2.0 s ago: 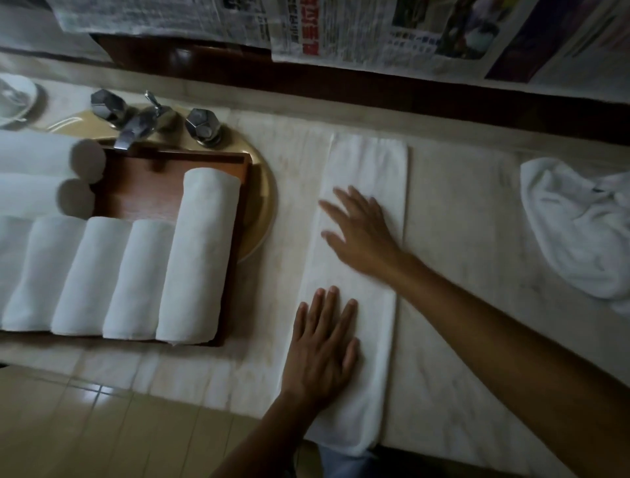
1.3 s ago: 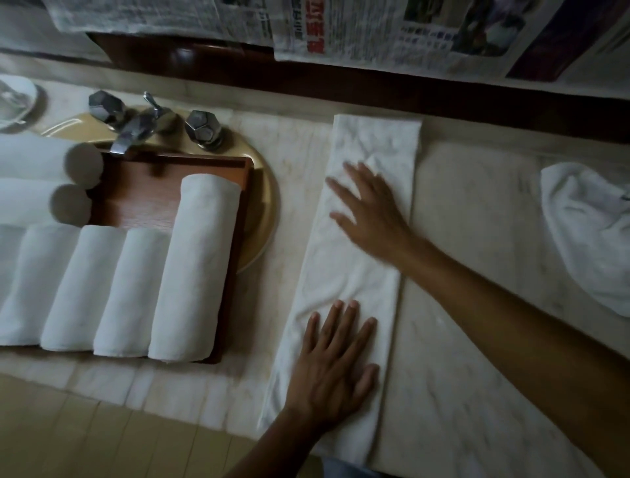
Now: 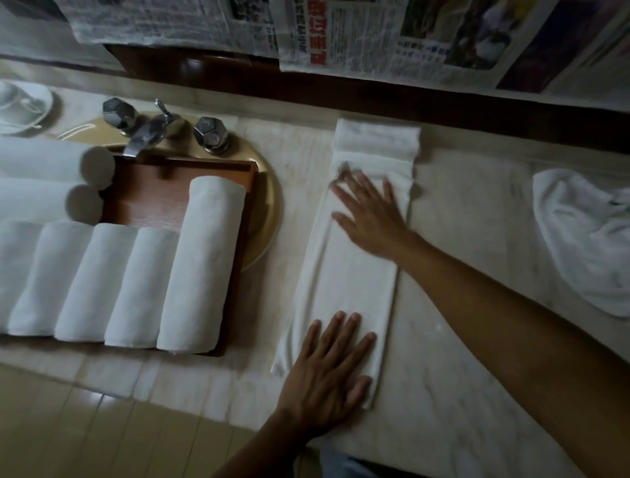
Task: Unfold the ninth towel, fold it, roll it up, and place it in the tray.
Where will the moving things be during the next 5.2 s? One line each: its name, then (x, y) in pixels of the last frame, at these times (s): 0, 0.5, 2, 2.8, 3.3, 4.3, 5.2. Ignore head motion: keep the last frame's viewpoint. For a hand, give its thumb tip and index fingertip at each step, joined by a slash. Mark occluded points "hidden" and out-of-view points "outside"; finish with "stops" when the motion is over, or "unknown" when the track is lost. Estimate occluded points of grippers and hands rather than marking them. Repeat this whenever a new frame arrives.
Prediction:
white hand towel: (356, 258) (351, 259) (351, 275) (352, 276) (354, 283) (354, 276) (349, 303)
left hand: (365, 376)/(367, 332) (331, 363)/(339, 333) (288, 387)/(271, 392) (286, 379)/(273, 380) (295, 388)/(307, 342) (311, 367)/(320, 328) (269, 415)/(277, 415)
right hand: (337, 216)/(337, 189) (367, 310)/(371, 282) (310, 432)/(329, 383) (338, 315)/(346, 282) (374, 412)/(395, 368) (370, 369)/(372, 331) (359, 449)/(367, 444)

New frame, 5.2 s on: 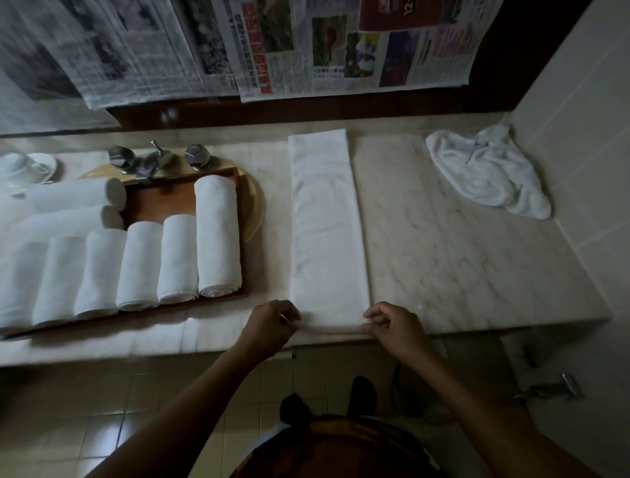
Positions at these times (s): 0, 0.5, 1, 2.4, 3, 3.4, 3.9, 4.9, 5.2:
left hand: (292, 326)/(298, 322) (297, 329)/(309, 330) (297, 346)/(310, 331) (299, 339)/(306, 333) (301, 319)/(302, 317) (308, 318)/(307, 303) (299, 320)/(316, 292) (318, 337)/(324, 300) (309, 325)/(317, 289)
right hand: (362, 326)/(366, 321) (362, 330)/(345, 325) (362, 338)/(344, 328) (361, 330)/(347, 318) (361, 322)/(352, 312) (361, 345)/(340, 314) (348, 315)/(338, 298) (354, 341)/(339, 311) (349, 323)/(337, 297)

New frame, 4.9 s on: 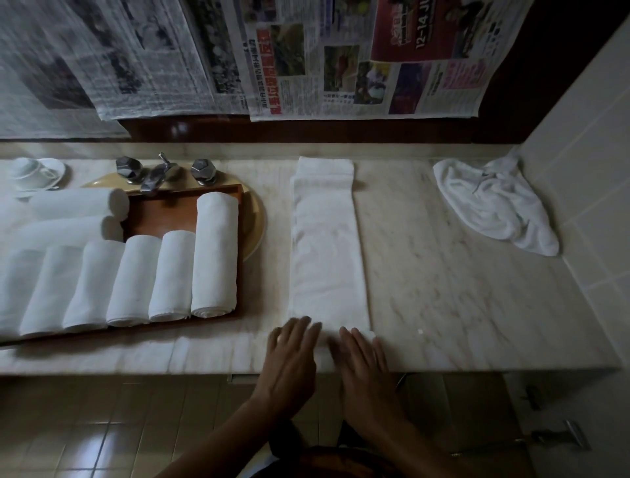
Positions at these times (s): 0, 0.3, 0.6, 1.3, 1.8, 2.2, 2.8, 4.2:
white hand towel: (327, 251) (328, 250) (327, 254) (329, 259) (329, 253) (328, 263) (325, 272) (324, 281)
left hand: (310, 367)/(318, 329) (301, 353)/(313, 315) (301, 352)/(309, 320) (305, 335)/(298, 331) (310, 359)/(314, 319) (314, 347)/(309, 321) (309, 340)/(304, 336) (306, 344)/(300, 335)
right hand: (347, 375)/(334, 341) (343, 355)/(333, 325) (360, 350)/(339, 328) (350, 366)/(335, 346) (346, 350)/(336, 318) (340, 346)/(337, 322) (337, 359)/(337, 336) (342, 342)/(342, 328)

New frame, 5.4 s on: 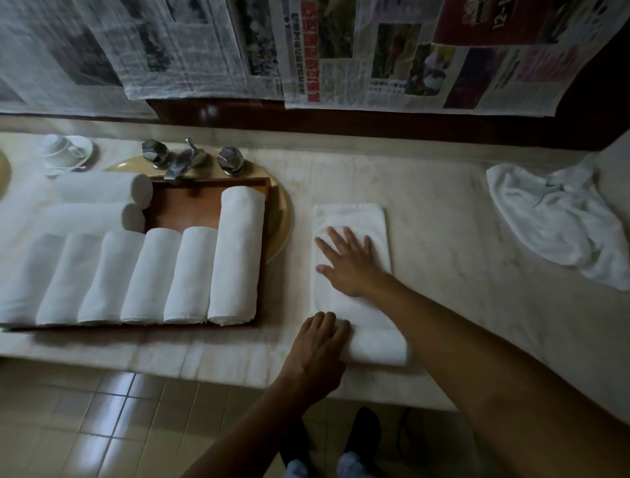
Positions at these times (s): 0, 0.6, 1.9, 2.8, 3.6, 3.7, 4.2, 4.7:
white hand towel: (354, 291) (352, 293) (354, 295) (353, 315) (353, 298) (351, 299) (356, 339) (356, 324)
left hand: (346, 362)/(350, 327) (343, 364)/(346, 325) (347, 376)/(344, 332) (335, 366)/(327, 343) (336, 351)/(336, 303) (337, 348)/(336, 301) (339, 386)/(331, 350) (339, 335)/(329, 332)
right hand: (319, 265)/(320, 237) (348, 241)/(358, 220) (393, 346)/(405, 340) (380, 372)/(382, 350) (364, 358)/(357, 309) (362, 353)/(355, 306) (370, 389)/(370, 354) (374, 388)/(360, 348)

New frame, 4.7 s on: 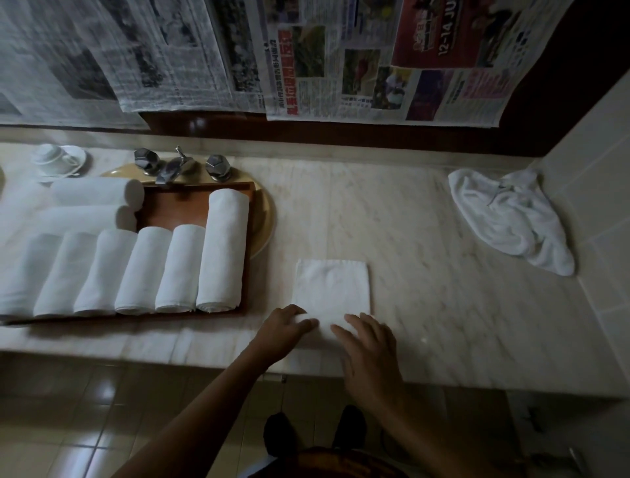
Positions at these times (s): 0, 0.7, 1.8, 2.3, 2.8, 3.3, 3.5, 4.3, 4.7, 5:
white hand towel: (331, 307) (331, 316) (324, 312) (327, 336) (275, 340) (155, 314) (147, 259) (163, 218) stops
left hand: (316, 317)/(307, 317) (315, 340)/(317, 303) (308, 302)/(291, 309) (316, 302)/(303, 306) (266, 303)/(256, 302) (103, 286)/(117, 286) (60, 308)/(67, 307) (60, 322)/(76, 321) (56, 329)/(66, 331) (22, 326)/outside
right hand: (347, 363)/(334, 328) (337, 350)/(335, 302) (342, 338)/(335, 288) (329, 356)/(335, 309) (268, 329)/(269, 312) (156, 348)/(170, 284) (149, 291)/(164, 239) (158, 222)/(164, 210) (169, 224)/(168, 200) (185, 223)/(170, 205)

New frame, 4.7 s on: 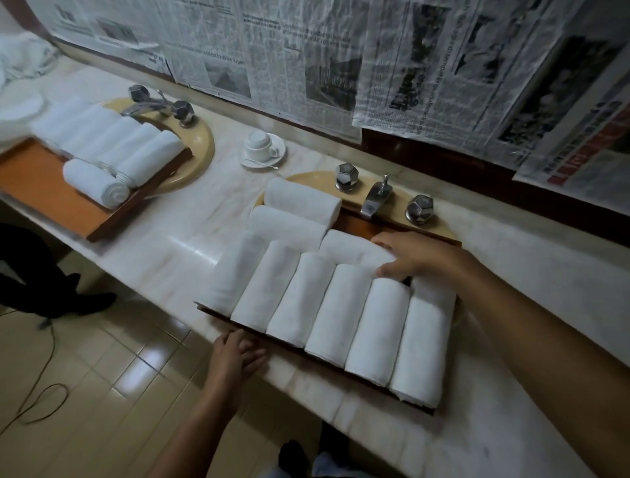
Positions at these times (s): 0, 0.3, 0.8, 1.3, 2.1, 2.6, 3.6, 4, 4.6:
white hand towel: (362, 255) (362, 256) (363, 248) (358, 239) (321, 260) (317, 278) (345, 258) (343, 238) (354, 250)
left hand: (239, 333)/(242, 333) (223, 328)/(202, 322) (330, 250)/(325, 221) (369, 255)/(363, 207) (332, 259)/(352, 243) (333, 237)/(364, 266) (353, 241)/(377, 244) (363, 225)/(364, 219) (373, 233)/(365, 220)
right hand: (375, 271)/(373, 237) (391, 275)/(373, 243) (386, 260)/(386, 228) (374, 212)/(400, 174) (346, 236)/(364, 193) (369, 218)/(359, 210) (398, 198)/(396, 210) (375, 246)/(379, 223) (399, 236)/(382, 247)

